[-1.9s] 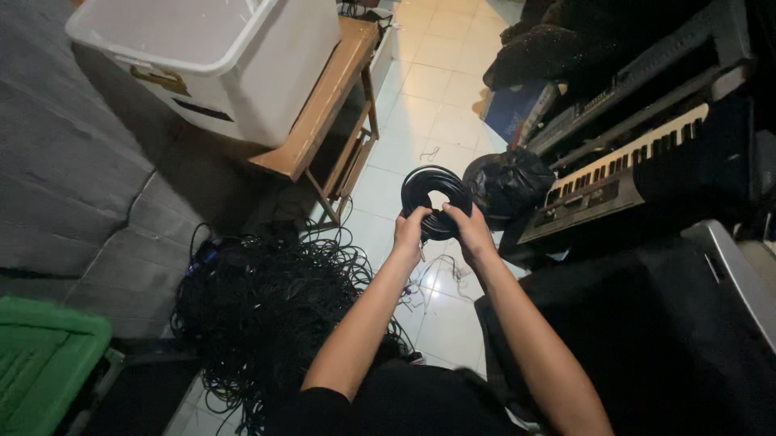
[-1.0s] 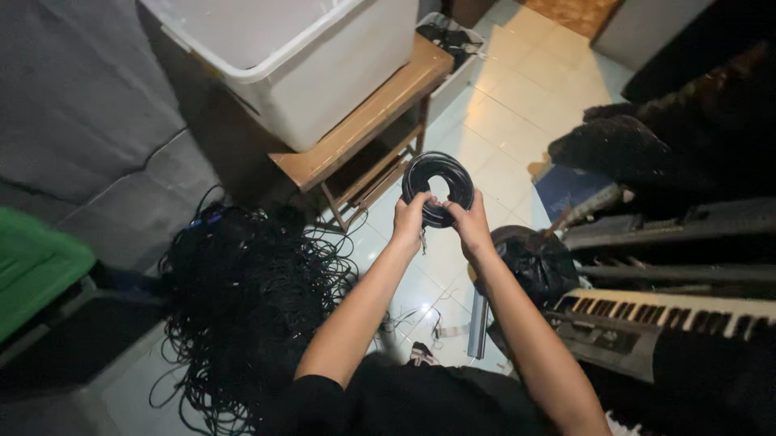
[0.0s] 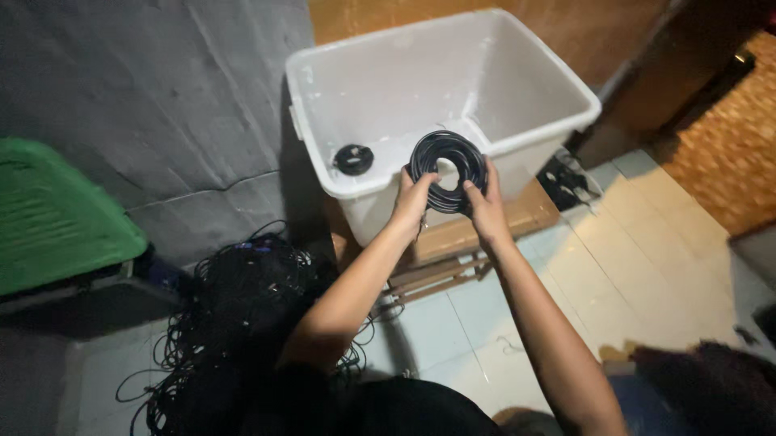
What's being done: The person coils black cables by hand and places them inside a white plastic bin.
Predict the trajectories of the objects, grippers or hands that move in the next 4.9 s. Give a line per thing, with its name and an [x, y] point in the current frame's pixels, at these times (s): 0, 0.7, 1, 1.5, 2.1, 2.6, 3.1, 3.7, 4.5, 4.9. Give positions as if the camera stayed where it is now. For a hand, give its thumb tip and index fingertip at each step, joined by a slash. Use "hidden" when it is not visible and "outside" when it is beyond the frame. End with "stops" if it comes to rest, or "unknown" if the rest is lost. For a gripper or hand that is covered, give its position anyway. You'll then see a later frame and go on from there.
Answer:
coiled black cable: [449, 172] [433, 26] [419, 20] [397, 49] [391, 107] [390, 115] [390, 122] [383, 116] [399, 101] [399, 101]
left hand: [434, 175]/[427, 165] [422, 32]/[409, 28] [408, 24]/[407, 29] [389, 49]/[389, 48] [385, 96]/[378, 94] [385, 108]/[373, 112] [385, 117]/[374, 121] [369, 101]/[363, 103] [308, 62]/[295, 54] [207, 151]/[179, 146]
right hand: [467, 184]/[485, 156] [451, 33]/[457, 16] [435, 23]/[436, 15] [412, 46]/[411, 41] [403, 101]/[400, 100] [399, 108]/[398, 102] [404, 117]/[404, 108] [387, 103]/[385, 104] [314, 54]/[307, 50] [202, 142]/[192, 138]

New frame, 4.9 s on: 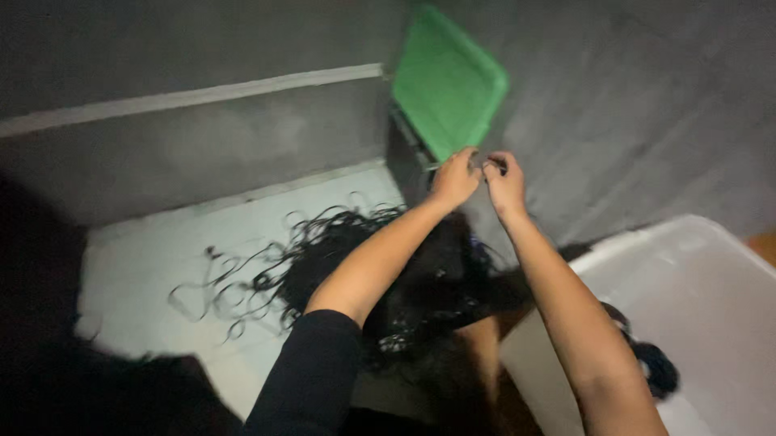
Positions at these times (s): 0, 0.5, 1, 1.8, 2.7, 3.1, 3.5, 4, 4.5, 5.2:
left hand: [479, 170]/[476, 148] [277, 117]/[269, 100] [167, 89]/[155, 74] [161, 40]/[155, 29] [210, 8]/[214, 1] outside [346, 15]/[355, 12] [375, 38]/[384, 34] [363, 70]/[374, 73] [367, 119]/[375, 124]
right hand: [488, 164]/[490, 156] [288, 113]/[290, 107] [188, 94]/[187, 91] [174, 48]/[173, 48] [212, 8]/[217, 8] [281, 1]/[286, 1] [341, 12]/[346, 10] [362, 15]/[369, 18] [359, 73]/[367, 81] [362, 128]/[369, 138]

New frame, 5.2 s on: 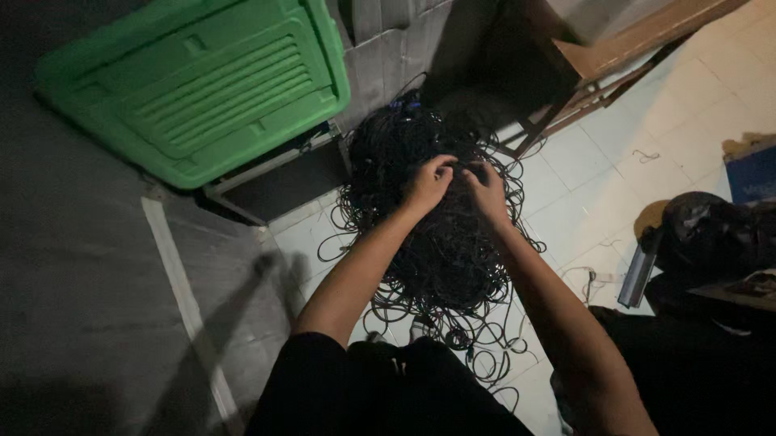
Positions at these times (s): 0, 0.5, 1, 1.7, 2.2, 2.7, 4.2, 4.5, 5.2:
long black cable: hidden hidden hidden hidden hidden [434, 196] [540, 30] [523, 70] [484, 137]
left hand: [450, 171]/[453, 161] [454, 148]/[455, 135] [445, 177]/[445, 162] [432, 212]/[435, 206] [428, 216]/[432, 206] [432, 198]/[428, 193] unknown
right hand: [465, 176]/[468, 169] [460, 151]/[476, 141] [450, 175]/[464, 162] [434, 210]/[439, 196] [435, 211]/[441, 206] [435, 200]/[441, 194] [546, 57]/[514, 48] [498, 120]/[505, 114] [496, 123]/[493, 127]

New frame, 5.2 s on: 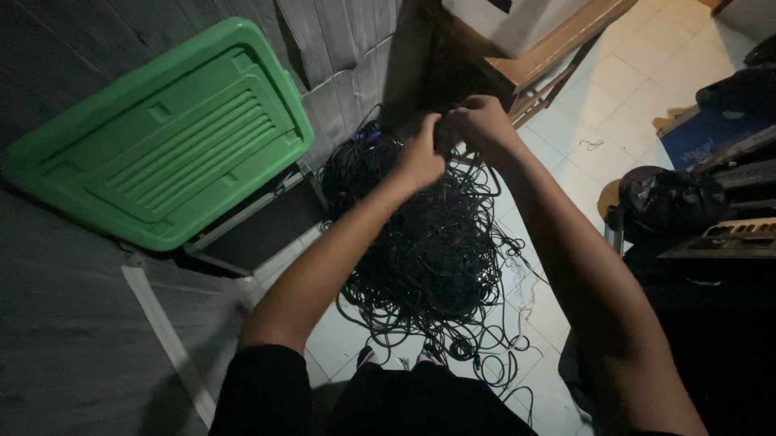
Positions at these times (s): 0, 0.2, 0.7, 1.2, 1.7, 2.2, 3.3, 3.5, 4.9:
long black cable: [449, 131] [460, 151] [452, 150] [419, 143] [422, 132] [424, 162] [443, 173] [449, 178] [425, 177]
left hand: [445, 150]/[443, 118] [468, 196]/[463, 169] [447, 171]/[451, 177] [384, 99]/[396, 115] [309, 94]/[325, 105] [299, 115]/[312, 124] [334, 115]/[340, 127] [329, 101]/[348, 112] [423, 153]/[414, 154]
right hand: [457, 111]/[456, 116] [457, 94]/[450, 93] [470, 101]/[451, 115] [461, 160]/[458, 164] [541, 141]/[538, 138] [550, 149]/[549, 147] [568, 172]/[579, 156] [540, 185]/[549, 164] [426, 175]/[431, 179]

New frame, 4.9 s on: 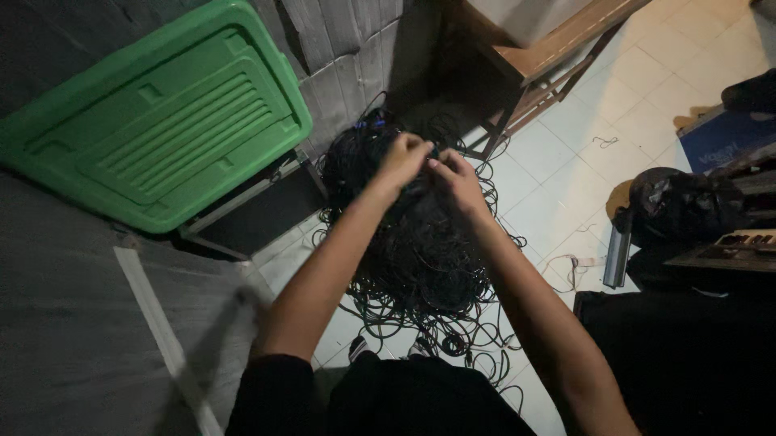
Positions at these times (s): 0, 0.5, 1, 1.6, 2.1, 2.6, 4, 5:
long black cable: [430, 166] [445, 192] [445, 179] [449, 193] [425, 188] [427, 173] [420, 173] [471, 178]
left hand: [430, 141]/[420, 141] [444, 172]/[448, 175] [445, 183]/[443, 180] [412, 219]/[409, 213] [418, 188]/[420, 198] [397, 167]/[404, 175] [351, 154]/[368, 157] [455, 214]/[461, 167]
right hand: [432, 164]/[437, 169] [453, 168]/[458, 170] [451, 159]/[457, 164] [496, 149]/[494, 155] [516, 135]/[495, 132] [462, 177]/[462, 175] [462, 165]/[459, 168] [467, 167]/[451, 184]

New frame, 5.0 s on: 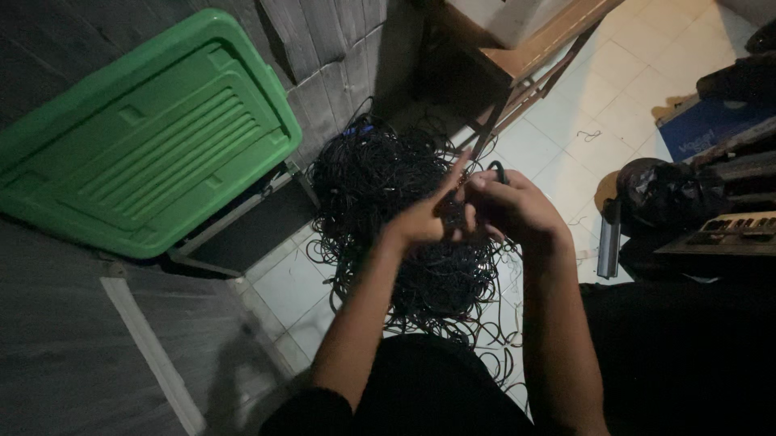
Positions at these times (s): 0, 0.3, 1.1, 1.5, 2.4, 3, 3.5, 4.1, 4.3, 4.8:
long black cable: [479, 188] [498, 201] [458, 227] [470, 228] [502, 198] [496, 248] [557, 176] [520, 204] [476, 249] [540, 198]
left hand: [463, 223]/[465, 176] [485, 211]/[480, 217] [457, 188]/[429, 201] [449, 173]/[451, 194] [462, 173]/[455, 185] [457, 160]/[459, 185] [481, 186]/[478, 204] [478, 168]/[462, 181] [492, 161]/[472, 181] [509, 176]/[501, 191]
right hand: [479, 178]/[462, 195] [609, 151]/[608, 90] [462, 213]/[440, 245] [504, 223]/[449, 264] [463, 191]/[471, 214] [508, 224]/[484, 278] [583, 135]/[532, 161] [474, 215]/[485, 226] [471, 223]/[450, 245] [584, 156]/[538, 183]

